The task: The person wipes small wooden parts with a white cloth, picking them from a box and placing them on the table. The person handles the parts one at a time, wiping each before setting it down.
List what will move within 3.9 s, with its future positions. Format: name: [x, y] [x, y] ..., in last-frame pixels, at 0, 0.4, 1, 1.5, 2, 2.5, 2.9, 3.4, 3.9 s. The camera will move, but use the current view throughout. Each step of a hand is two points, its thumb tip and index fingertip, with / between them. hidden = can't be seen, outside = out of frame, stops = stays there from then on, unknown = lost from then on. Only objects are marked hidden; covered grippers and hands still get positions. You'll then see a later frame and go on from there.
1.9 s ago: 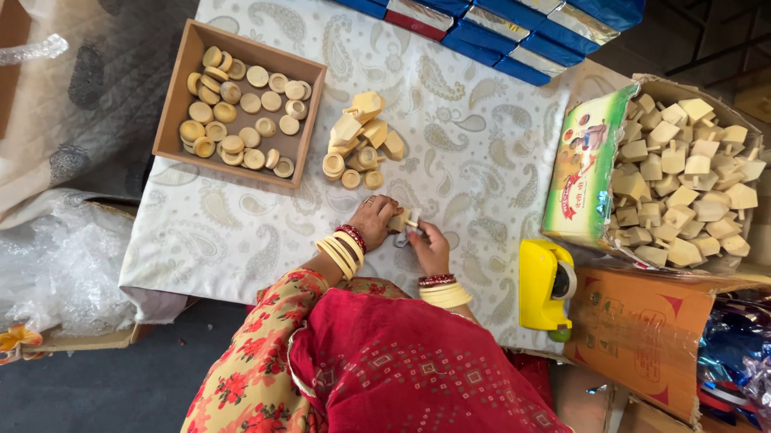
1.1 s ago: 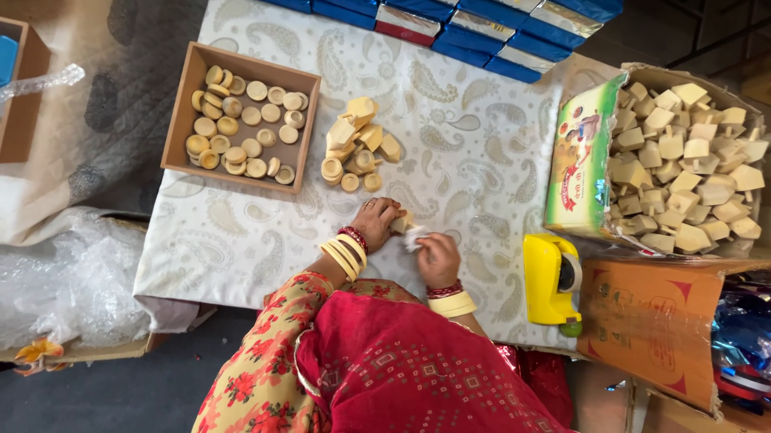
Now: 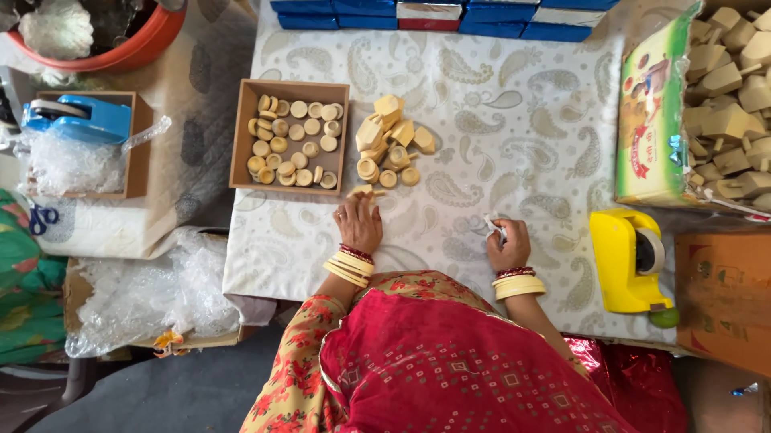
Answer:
white cloth: [493, 227] [475, 237] hidden hidden hidden hidden hidden hidden [560, 259]
wooden spinning top: hidden hidden hidden hidden hidden hidden hidden [564, 205] [565, 223]
wooden spinning top: hidden hidden hidden hidden hidden hidden hidden [551, 206] [528, 223]
wooden spinning top: hidden hidden hidden hidden hidden hidden hidden [554, 229] [523, 241]
left hand: [376, 209]/[368, 192] [448, 210]/[449, 199] [451, 210]/[452, 206] [450, 212]/[454, 208] [451, 206]/[453, 202] stops
right hand: [494, 232]/[495, 223] [482, 236]/[488, 228] [691, 170]/[736, 150] [694, 145]/[770, 136] [698, 157]/[757, 129] [721, 175]/[755, 132] [725, 179]/[759, 129] [552, 237]/[578, 196] [622, 262]/[629, 244]

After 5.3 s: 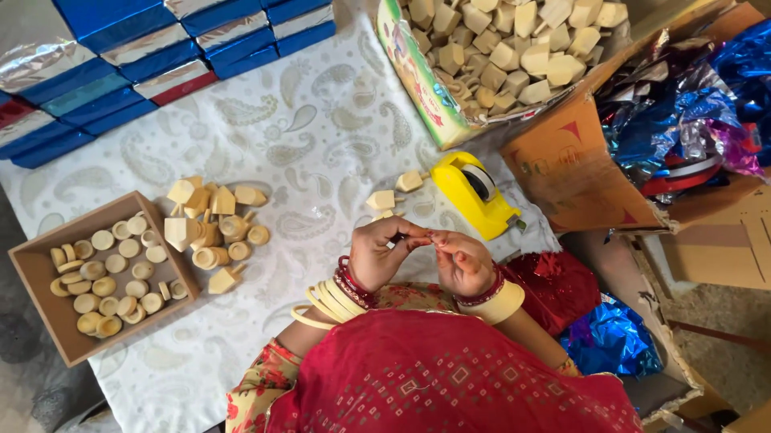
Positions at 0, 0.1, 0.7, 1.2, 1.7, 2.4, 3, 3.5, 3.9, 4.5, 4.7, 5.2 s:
bunch of blue and silver foil sheets: [644, 102] [644, 102] [644, 102] [644, 102] [644, 102] [682, 77] [690, 82] [732, 18] outside [611, 302] [603, 314] [569, 277]
left hand: [421, 239]/[422, 233] [420, 238]/[419, 233] [408, 237]/[410, 235] [406, 230]/[409, 226] [356, 215]/[339, 204] [362, 229]/[349, 217] [361, 228]/[347, 217] [360, 227]/[347, 215] [358, 230]/[344, 217] [350, 234]/[338, 223] stops
right hand: [440, 249]/[456, 252] [438, 250]/[454, 251] [433, 247]/[457, 242] [431, 243]/[433, 229] [670, 82]/[667, 47] [676, 105]/[672, 97] outside outside outside [584, 362]/[592, 361] [570, 355]/[586, 360] [528, 305]/[556, 281]

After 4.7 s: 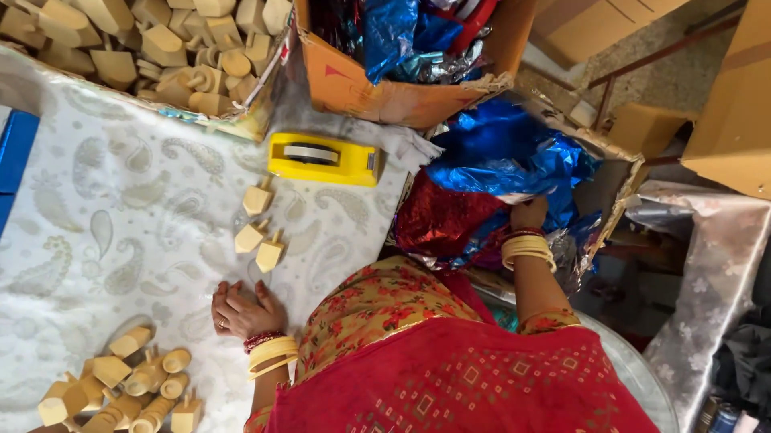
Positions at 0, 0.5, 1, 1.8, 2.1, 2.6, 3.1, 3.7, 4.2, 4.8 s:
wooden spinning top: [257, 200] [257, 200] [257, 200] [257, 200] [257, 200] [257, 200] [257, 200] [257, 200] [257, 200] [250, 233]
wooden spinning top: [248, 238] [248, 238] [248, 238] [248, 238] [248, 238] [248, 238] [248, 238] [233, 236] [248, 252] [248, 265]
wooden spinning top: [269, 255] [269, 255] [269, 255] [269, 255] [269, 255] [269, 255] [269, 255] [256, 254] [268, 259] [277, 277]
bunch of blue and silver foil sheets: [506, 156] [432, 194] stops
red foil sheet: [443, 216] [440, 212] [449, 169] [378, 299] [378, 299] [378, 299] [378, 299] [378, 299] hidden hidden
left hand: [259, 281]/[238, 284] [259, 280]/[239, 281] [256, 287]/[237, 287] [259, 282]/[240, 281] [261, 275]/[241, 273] [262, 274]/[244, 274] [259, 275]/[239, 274] [254, 274]/[234, 274] [265, 276]/[240, 277] [281, 282]/[243, 275]
right hand: [519, 194]/[533, 186] [451, 196]/[455, 157] [394, 237]/[379, 219] [382, 198]/[388, 194] outside outside outside [276, 250]/[230, 242] [278, 263]/[235, 248] [268, 227]/[245, 205]

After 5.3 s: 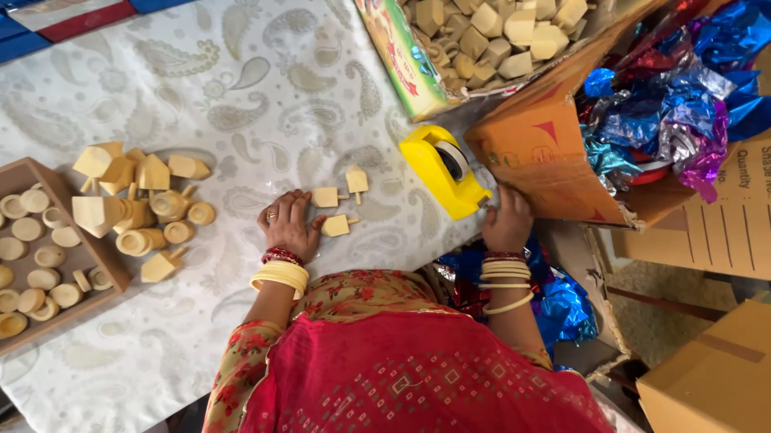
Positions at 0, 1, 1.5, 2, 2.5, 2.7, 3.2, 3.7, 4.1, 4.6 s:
white cloth: [488, 198] [547, 158] [527, 200] [390, 190] [429, 156] [388, 173] [371, 188] [332, 193] [316, 198] [315, 202]
wooden spinning top: [325, 197] [325, 197] [325, 197] [325, 197] [325, 197] [325, 197] [322, 193] [309, 195] stops
left hand: [323, 218]/[308, 195] [322, 216]/[306, 196] [323, 210]/[308, 189] [321, 207]/[312, 185] [325, 209]/[314, 184] [325, 207]/[314, 182] [323, 206]/[308, 185] [318, 206]/[297, 188] [311, 214]/[298, 189] [308, 212]/[299, 187]
right hand: [493, 209]/[501, 185] [576, 152]/[613, 129] [528, 200]/[536, 186] [418, 196]/[397, 166] [440, 163]/[427, 137] [394, 183]/[389, 159] [392, 217]/[378, 181] [348, 196]/[346, 190] [331, 199]/[309, 195] [329, 202]/[300, 194]

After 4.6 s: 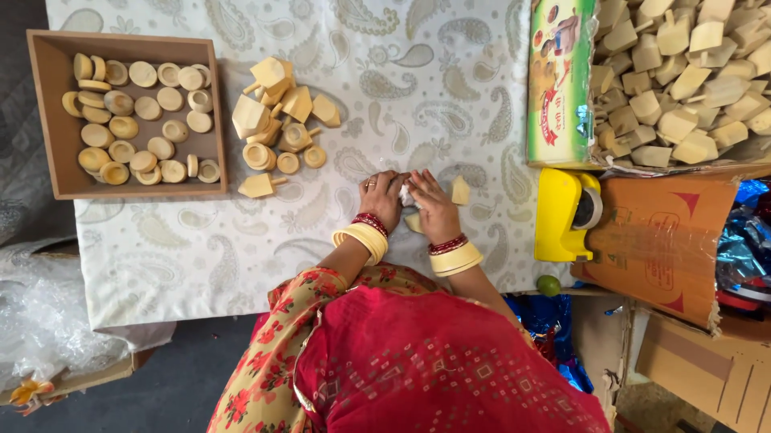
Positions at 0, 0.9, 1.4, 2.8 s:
white cloth: [407, 194] [430, 185] [404, 190] [416, 197]
left hand: [396, 199]/[403, 174] [408, 207]/[410, 177] [395, 199]/[399, 171] [397, 192]/[394, 181]
right hand: [425, 202]/[407, 181] [438, 191]/[430, 174] [424, 196]/[408, 181] [418, 203]/[414, 179]

